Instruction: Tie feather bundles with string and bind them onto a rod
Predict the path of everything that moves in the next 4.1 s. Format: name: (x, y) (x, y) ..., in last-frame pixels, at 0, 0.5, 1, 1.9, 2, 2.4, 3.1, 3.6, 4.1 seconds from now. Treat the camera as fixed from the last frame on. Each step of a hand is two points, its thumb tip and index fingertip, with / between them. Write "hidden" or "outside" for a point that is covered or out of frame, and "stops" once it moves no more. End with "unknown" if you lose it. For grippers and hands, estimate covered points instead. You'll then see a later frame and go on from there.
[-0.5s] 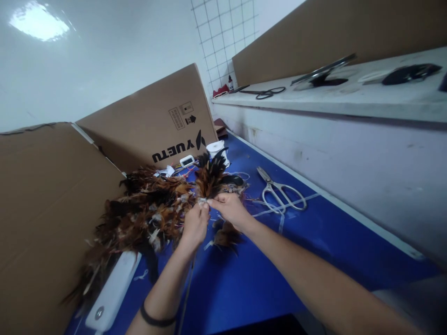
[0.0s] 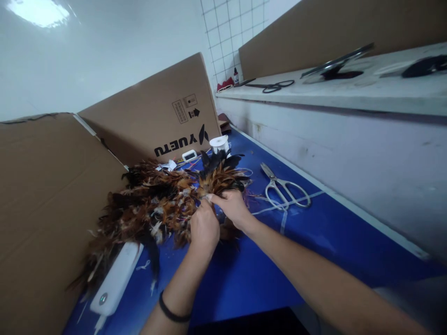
feather bundle on a thin rod: (215, 182) (215, 179) (209, 185) (207, 194) (206, 194) (188, 193) (198, 196) (208, 197) (211, 196)
small tan feather tuft: (229, 233) (229, 233) (229, 233) (229, 233) (229, 233) (229, 233) (219, 219) hidden hidden
white binding string: (258, 198) (258, 198) (256, 198) (251, 199) (251, 200) (204, 205) (242, 206) (246, 207) (248, 209)
left hand: (211, 205)/(212, 207) (209, 196)/(216, 203) (209, 202)/(210, 214) (206, 208)/(208, 215) (204, 207)/(205, 214) (191, 206)/(192, 209) (198, 208)/(199, 217) (207, 214)/(209, 223) (210, 216)/(211, 221)
right hand: (210, 196)/(221, 207) (213, 192)/(221, 202) (207, 200)/(217, 210) (209, 209)/(211, 216) (209, 208)/(210, 214) (213, 206)/(210, 206) (208, 217)/(206, 219) (210, 214)/(207, 218) (211, 216)/(210, 217)

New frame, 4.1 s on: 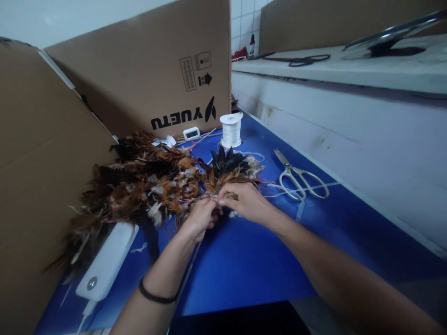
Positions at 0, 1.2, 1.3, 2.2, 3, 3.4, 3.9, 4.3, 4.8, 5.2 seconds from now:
feather bundle on a thin rod: (223, 179) (224, 178) (224, 178) (213, 174) (225, 177) stops
right hand: (223, 200)/(221, 201) (223, 199)/(224, 197) (222, 197)/(222, 195) (229, 215)/(227, 219) (227, 201)/(222, 205) (226, 199)/(223, 206) (225, 201)/(221, 201) (222, 200)/(222, 194) (222, 201)/(221, 204) (225, 198)/(222, 194)

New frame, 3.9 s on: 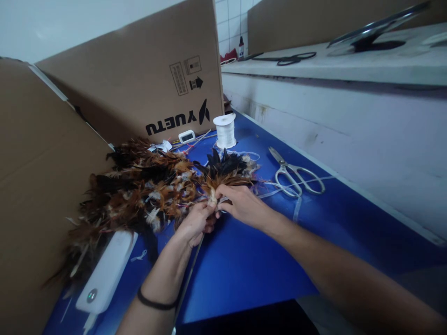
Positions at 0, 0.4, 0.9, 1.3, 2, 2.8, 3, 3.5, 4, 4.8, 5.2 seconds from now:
feather bundle on a thin rod: (219, 179) (216, 178) (219, 179) (217, 178) (200, 175) (180, 174) (181, 173) (192, 175) (192, 174) (199, 174) (196, 174)
small brown feather tuft: hidden hidden hidden hidden hidden (193, 208) (190, 207) (189, 183) (183, 191) (218, 192) (205, 227)
white binding string: (268, 194) (267, 193) (267, 194) (268, 193) (218, 193) (263, 186) stops
left hand: (219, 200)/(218, 212) (216, 199)/(213, 207) (219, 201)/(218, 211) (217, 200)/(214, 208) (204, 194)/(199, 202) (186, 191)/(181, 196) (188, 192)/(183, 197) (197, 191)/(195, 201) (197, 191)/(196, 202) (202, 194)/(196, 202) (200, 194)/(194, 201)
right hand: (221, 203)/(217, 203) (219, 202)/(218, 197) (219, 203)/(218, 206) (222, 200)/(218, 196) (229, 184)/(226, 184) (206, 199)/(207, 203) (213, 205)/(214, 209) (204, 193)/(210, 193) (206, 200)/(210, 200) (221, 207)/(220, 209) (220, 194)/(215, 191)

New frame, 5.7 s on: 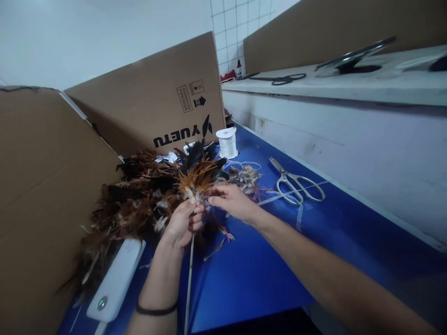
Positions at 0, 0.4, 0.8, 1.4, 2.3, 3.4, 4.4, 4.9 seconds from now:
feather bundle on a thin rod: (198, 179) (201, 182) (206, 180) (213, 177) (227, 173) (221, 179) (217, 178) (212, 179)
white binding string: (267, 200) (264, 203) (262, 206) (269, 204) (279, 206) (275, 203) stops
left hand: (201, 200)/(197, 205) (206, 199)/(205, 206) (210, 201)/(210, 207) (213, 204)/(214, 208) (222, 205)/(222, 205) (222, 201)/(220, 212) (215, 200)/(216, 205) (213, 198)/(212, 206)
right hand: (211, 201)/(204, 198) (209, 201)/(213, 209) (212, 199)/(223, 208) (218, 198)/(222, 207) (219, 191)/(216, 195) (217, 197)/(218, 205) (216, 195)/(220, 203) (223, 202)/(228, 205)

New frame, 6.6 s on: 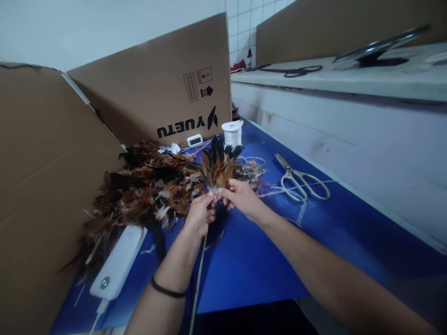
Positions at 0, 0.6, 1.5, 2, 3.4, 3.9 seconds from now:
feather bundle on a thin rod: (217, 173) (220, 176) (197, 168) (197, 170) (219, 172) (210, 171)
small reddish-brown feather tuft: hidden hidden (200, 230) (207, 207) (222, 180) hidden
left hand: (217, 191)/(217, 199) (219, 192)/(219, 203) (200, 186)/(197, 194) (197, 185)/(196, 196) (218, 192)/(219, 200) (212, 190)/(208, 197)
right hand: (219, 191)/(222, 194) (219, 193)/(223, 196) (213, 220)/(204, 223) (216, 207)/(214, 210) (215, 190)/(222, 192) (225, 191)/(223, 189)

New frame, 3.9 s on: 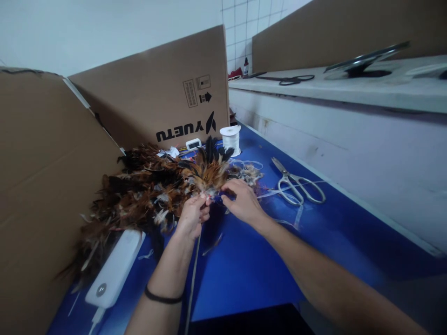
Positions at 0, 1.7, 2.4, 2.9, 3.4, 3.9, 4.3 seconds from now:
feather bundle on a thin rod: (209, 175) (221, 171) (228, 165) (239, 161) (237, 158) (230, 164) (221, 173)
white binding string: (265, 195) (271, 196) (287, 203) (294, 202) (296, 200) (292, 201) (281, 203)
right hand: (224, 195)/(222, 193) (221, 193)/(222, 201) (223, 184)/(228, 197) (232, 178)/(232, 186) (234, 177)/(239, 189) (228, 183)/(229, 196) (220, 190)/(230, 203)

